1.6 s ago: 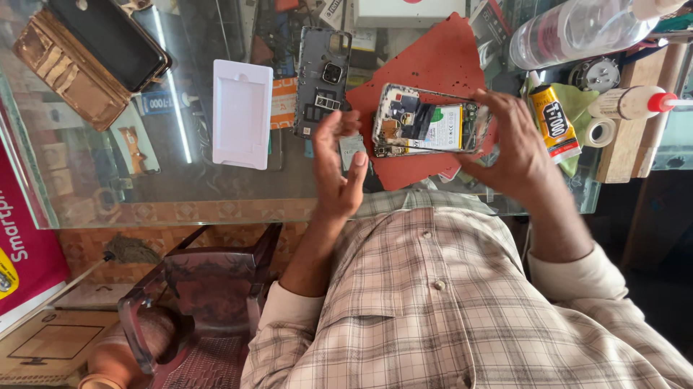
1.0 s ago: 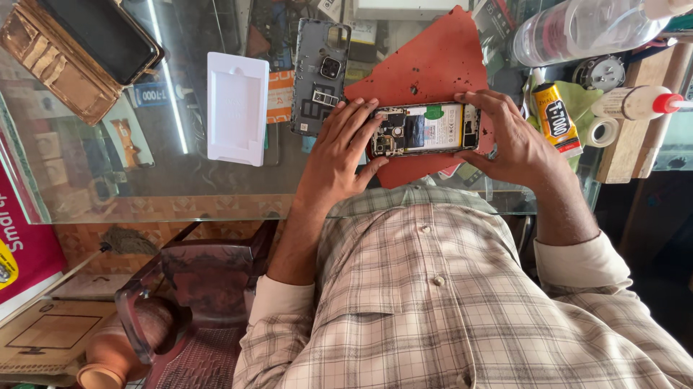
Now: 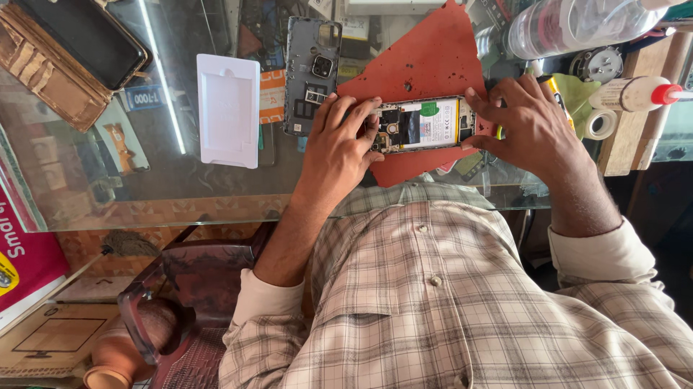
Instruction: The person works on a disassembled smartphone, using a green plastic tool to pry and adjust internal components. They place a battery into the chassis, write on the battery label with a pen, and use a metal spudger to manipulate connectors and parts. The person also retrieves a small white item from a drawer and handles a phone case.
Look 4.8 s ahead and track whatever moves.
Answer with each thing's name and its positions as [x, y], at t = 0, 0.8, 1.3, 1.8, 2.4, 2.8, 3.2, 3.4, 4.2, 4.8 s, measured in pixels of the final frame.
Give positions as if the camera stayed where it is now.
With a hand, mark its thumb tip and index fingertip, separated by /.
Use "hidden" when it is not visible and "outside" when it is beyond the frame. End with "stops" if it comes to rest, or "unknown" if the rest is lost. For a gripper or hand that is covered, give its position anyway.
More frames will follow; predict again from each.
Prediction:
opened smartphone chassis with battery: [422, 124] [424, 126] [432, 123] [431, 122] [435, 119] [432, 121] [443, 145] [426, 147] [408, 138] [425, 134]
left hand: [381, 163]/[372, 127] [379, 151]/[377, 116] [381, 130]/[388, 113] [416, 132]/[425, 115] [430, 127]/[445, 102] [454, 128]/[468, 104] [440, 153]/[441, 128] [425, 152]/[427, 137] [392, 144]/[387, 133] [410, 140]/[409, 135]
right hand: [470, 147]/[466, 94] [454, 159]/[456, 106] [469, 128]/[477, 114] [458, 133]/[465, 118] [482, 123]/[486, 108] [485, 125]/[492, 110] [466, 145]/[477, 133] [448, 145]/[457, 136] [435, 143]/[432, 129] [443, 142]/[448, 117]

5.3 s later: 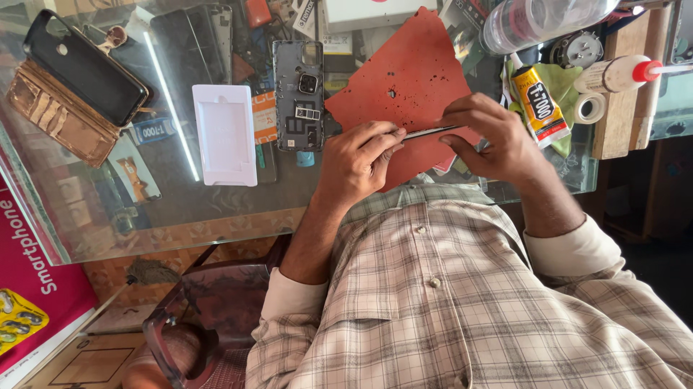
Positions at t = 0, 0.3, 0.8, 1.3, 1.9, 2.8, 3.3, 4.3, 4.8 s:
opened smartphone chassis with battery: [414, 135] [413, 135] [423, 133] [419, 139] [371, 146] [406, 134] stops
small black camera lens cover: [306, 82] [306, 82] [306, 82] [306, 82] [306, 82] [306, 82] [306, 82] [353, 130] [375, 145]
left hand: [400, 144]/[399, 139] [401, 143]/[400, 137] [406, 143]/[407, 130] [385, 148]/[389, 136] [352, 141]/[366, 134] [281, 134]/[277, 125] [293, 99]/[283, 80] [343, 134]/[348, 119] [365, 143]/[362, 140]
right hand: [448, 137]/[447, 125] [443, 140]/[438, 126] [457, 132]/[465, 103] [442, 149]/[457, 124] [399, 188]/[408, 116] [439, 161]/[428, 98] [437, 158]/[419, 96] [415, 149]/[410, 100] [378, 168]/[368, 139]

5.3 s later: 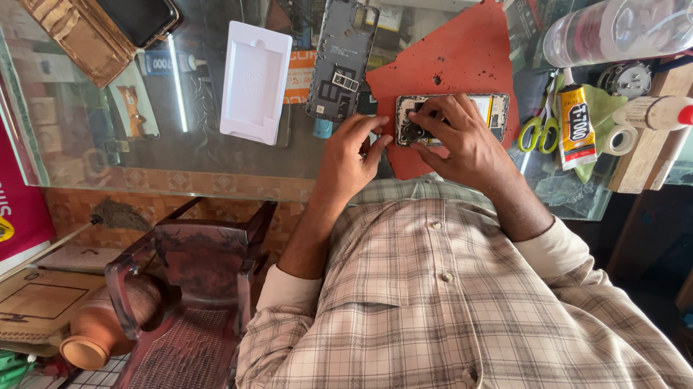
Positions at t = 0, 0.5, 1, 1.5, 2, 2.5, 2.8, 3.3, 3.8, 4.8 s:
left hand: [389, 138]/[386, 120] [391, 138]/[391, 120] [387, 133]/[387, 121] [387, 131]/[387, 119] [394, 138]/[391, 124] [400, 147]/[394, 130] [398, 147]/[395, 128] [399, 145]/[399, 134] [385, 120]/[377, 105] [309, 104]/[308, 86]
right hand: [415, 151]/[412, 118] [431, 142]/[420, 119] [420, 148]/[409, 135] [413, 147]/[415, 126] [416, 136]/[424, 122] [412, 146]/[410, 125] [408, 146]/[409, 129] [409, 149]/[413, 132] [566, 123]/[578, 111] outside

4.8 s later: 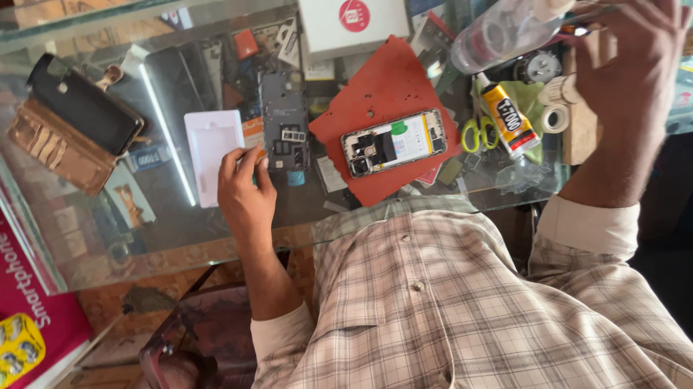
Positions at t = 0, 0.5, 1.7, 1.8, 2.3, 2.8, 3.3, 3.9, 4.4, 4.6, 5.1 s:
orange precision screwdriver: hidden hidden [417, 196] [412, 195] [399, 186] [389, 168] [384, 168] [384, 168] [380, 168] stops
left hand: [264, 161]/[258, 147] [269, 159]/[265, 154] [379, 194]/[359, 186] [380, 196]/[358, 188] [378, 183]/[359, 176] [360, 178]/[363, 164] [365, 175]/[364, 165] [373, 177]/[352, 161] [368, 176]/[346, 160] [307, 156]/[300, 148] [273, 98]/[266, 97]

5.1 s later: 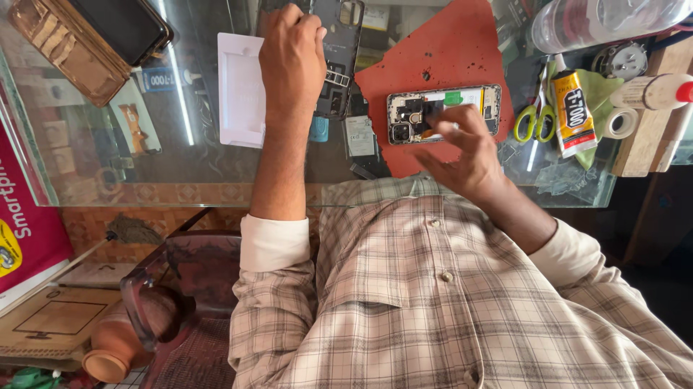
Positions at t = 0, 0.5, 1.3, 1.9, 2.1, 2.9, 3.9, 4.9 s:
orange precision screwdriver: [433, 131] [438, 131] [453, 140] [421, 147] [416, 107] [405, 101] [409, 113] [400, 99]
left hand: [322, 29]/[315, 25] [372, 80]/[364, 78] [414, 144]/[395, 128] [406, 137]/[389, 121] [389, 119]/[380, 102] [377, 120]/[376, 93] [328, 57]/[325, 57] [374, 113]/[353, 100]
right hand: [420, 144]/[447, 124] [423, 137]/[449, 118] [438, 147]/[491, 133] [426, 146]/[424, 143] [417, 114]/[432, 103] [412, 102]/[415, 89] [389, 107]/[406, 78] [397, 100]/[404, 81]

